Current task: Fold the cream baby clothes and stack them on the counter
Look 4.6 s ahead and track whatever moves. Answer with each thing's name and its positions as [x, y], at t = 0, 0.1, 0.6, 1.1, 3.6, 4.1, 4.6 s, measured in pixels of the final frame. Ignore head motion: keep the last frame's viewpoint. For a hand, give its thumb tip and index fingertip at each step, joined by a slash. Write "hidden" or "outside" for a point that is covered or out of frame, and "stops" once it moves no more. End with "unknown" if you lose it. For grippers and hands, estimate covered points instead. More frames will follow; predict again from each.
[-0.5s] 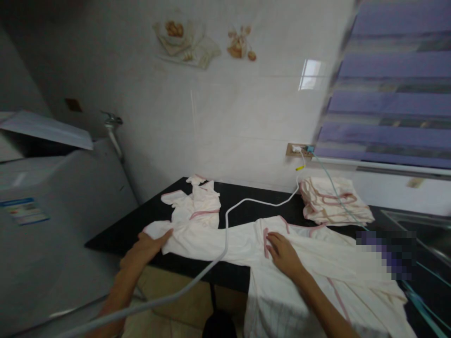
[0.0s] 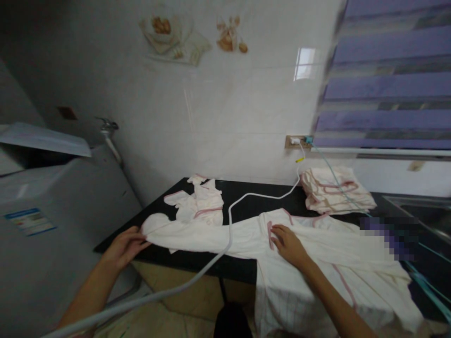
left hand: [146, 237]/[140, 232] [140, 234]/[143, 226] [159, 257]/[155, 254] [156, 236]/[156, 238] [352, 209]/[348, 211] [394, 230]/[388, 232] [405, 245]/[400, 240]
right hand: [274, 239]/[269, 232] [274, 239]/[269, 232] [274, 238]/[270, 232] [274, 238]/[270, 232] [348, 209]/[337, 211] [380, 221]/[373, 224] [382, 228]/[380, 228]

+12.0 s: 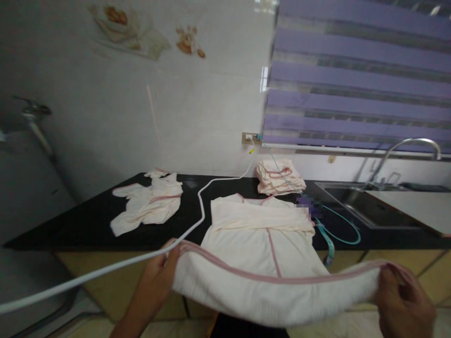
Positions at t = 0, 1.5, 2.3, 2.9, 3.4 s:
cream baby robe with pink trim: [262, 255] [257, 230] [260, 230] [247, 230] [247, 231]
right hand: [380, 270]/[377, 267] [272, 197]/[275, 191] [258, 209]/[260, 204] [261, 207]/[259, 201] [264, 206]/[265, 201]

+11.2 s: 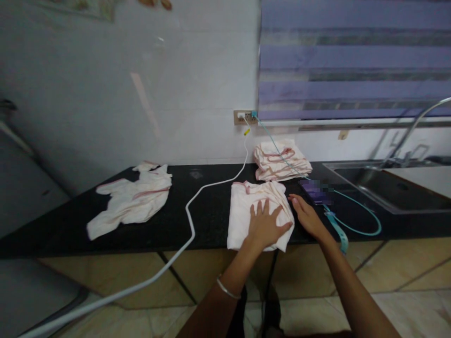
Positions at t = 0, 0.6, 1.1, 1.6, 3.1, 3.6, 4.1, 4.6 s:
cream baby robe with pink trim: [259, 216] [261, 217] [259, 217] [266, 220] [263, 219] [262, 217] [253, 214] [249, 215]
left hand: [291, 225]/[282, 206] [278, 215]/[275, 205] [277, 216]/[273, 206] [278, 216]/[275, 207] [264, 193]/[269, 192] [254, 200]/[255, 195] [245, 201]/[241, 195] [245, 211]/[232, 203]
right hand: [294, 200]/[288, 196] [294, 198]/[288, 195] [251, 190]/[249, 198] [265, 191]/[262, 190] [279, 181]/[276, 182] [276, 182]/[272, 180] [249, 207]/[247, 200] [252, 213]/[253, 201]

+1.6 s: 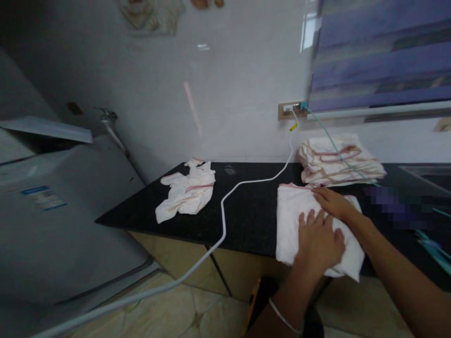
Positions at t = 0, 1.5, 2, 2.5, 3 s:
cream baby robe with pink trim: [317, 229] [315, 228] [314, 226] [304, 221] [297, 220]
left hand: [341, 229]/[332, 216] [321, 198]/[326, 197] [303, 204]/[303, 198] [292, 204]/[286, 196] [292, 215]/[276, 204]
right hand: [314, 194]/[309, 193] [338, 184]/[332, 185] [339, 187]/[330, 183] [304, 214]/[299, 204] [301, 219]/[301, 204]

